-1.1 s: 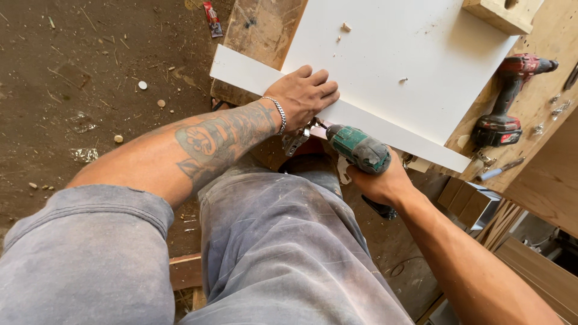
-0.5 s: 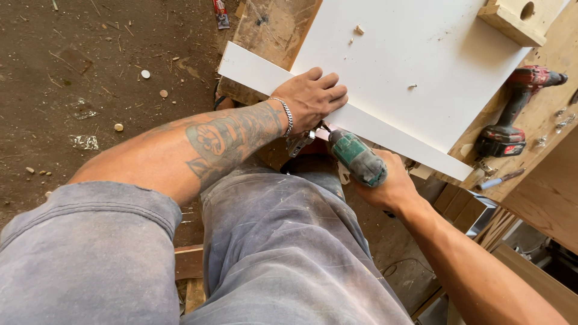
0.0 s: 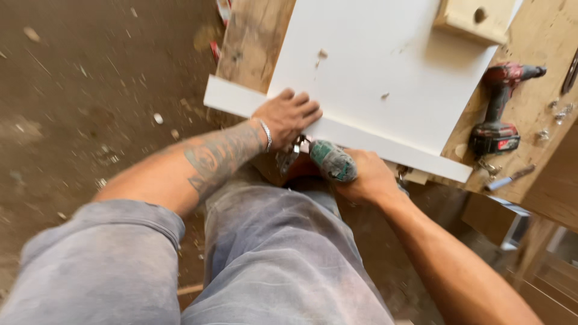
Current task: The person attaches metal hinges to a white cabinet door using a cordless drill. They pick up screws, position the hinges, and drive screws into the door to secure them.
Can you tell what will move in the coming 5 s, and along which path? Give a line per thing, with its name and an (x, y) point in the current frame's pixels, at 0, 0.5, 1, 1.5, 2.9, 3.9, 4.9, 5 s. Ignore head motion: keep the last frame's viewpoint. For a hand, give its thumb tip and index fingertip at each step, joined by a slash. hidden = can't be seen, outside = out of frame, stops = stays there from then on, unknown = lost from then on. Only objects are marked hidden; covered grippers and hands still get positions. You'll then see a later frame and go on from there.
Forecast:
green cordless drill: (333, 162) (367, 213) (375, 223) (352, 253) (326, 231) (312, 183) (315, 166) (315, 164)
small metal screw: (385, 96) (385, 96) hidden hidden (303, 168) (289, 144) hidden hidden
left hand: (296, 124)/(317, 116) (378, 106)/(380, 93) (380, 94)/(382, 93) (313, 178)/(313, 178) (298, 158)/(298, 165) (286, 143)/(293, 146) (290, 136)/(297, 141) (292, 136)/(296, 140)
right hand: (336, 182)/(337, 171) (360, 227)/(365, 230) (367, 235)/(374, 233) (340, 253)/(349, 253) (327, 235)/(333, 236) (314, 196)/(322, 177) (323, 180)/(323, 164) (323, 179)/(324, 164)

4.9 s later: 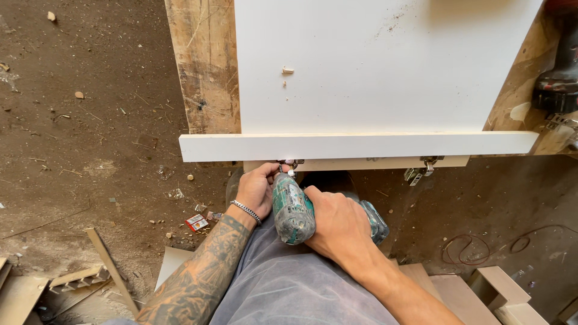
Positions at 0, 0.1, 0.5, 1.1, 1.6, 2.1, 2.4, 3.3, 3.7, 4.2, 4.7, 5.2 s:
left hand: (280, 165)/(289, 167) (281, 165)/(288, 166) (283, 166)/(286, 166) (282, 166)/(288, 168) (281, 166)/(288, 168) (282, 164)/(290, 168) (284, 164)/(290, 167) (260, 156)/(285, 134) (262, 151)/(290, 134) (315, 124)/(329, 114) (352, 130)/(364, 133) (345, 135)/(358, 138)
right hand: (305, 228)/(307, 204) (305, 227)/(308, 204) (303, 218)/(314, 212) (303, 216)/(315, 213) (302, 217)/(315, 213) (300, 217)/(312, 213) (300, 216)/(312, 213) (299, 225)/(305, 206) (297, 227)/(307, 211) (301, 231)/(312, 222) (311, 231)/(312, 216) (309, 234)/(307, 210)

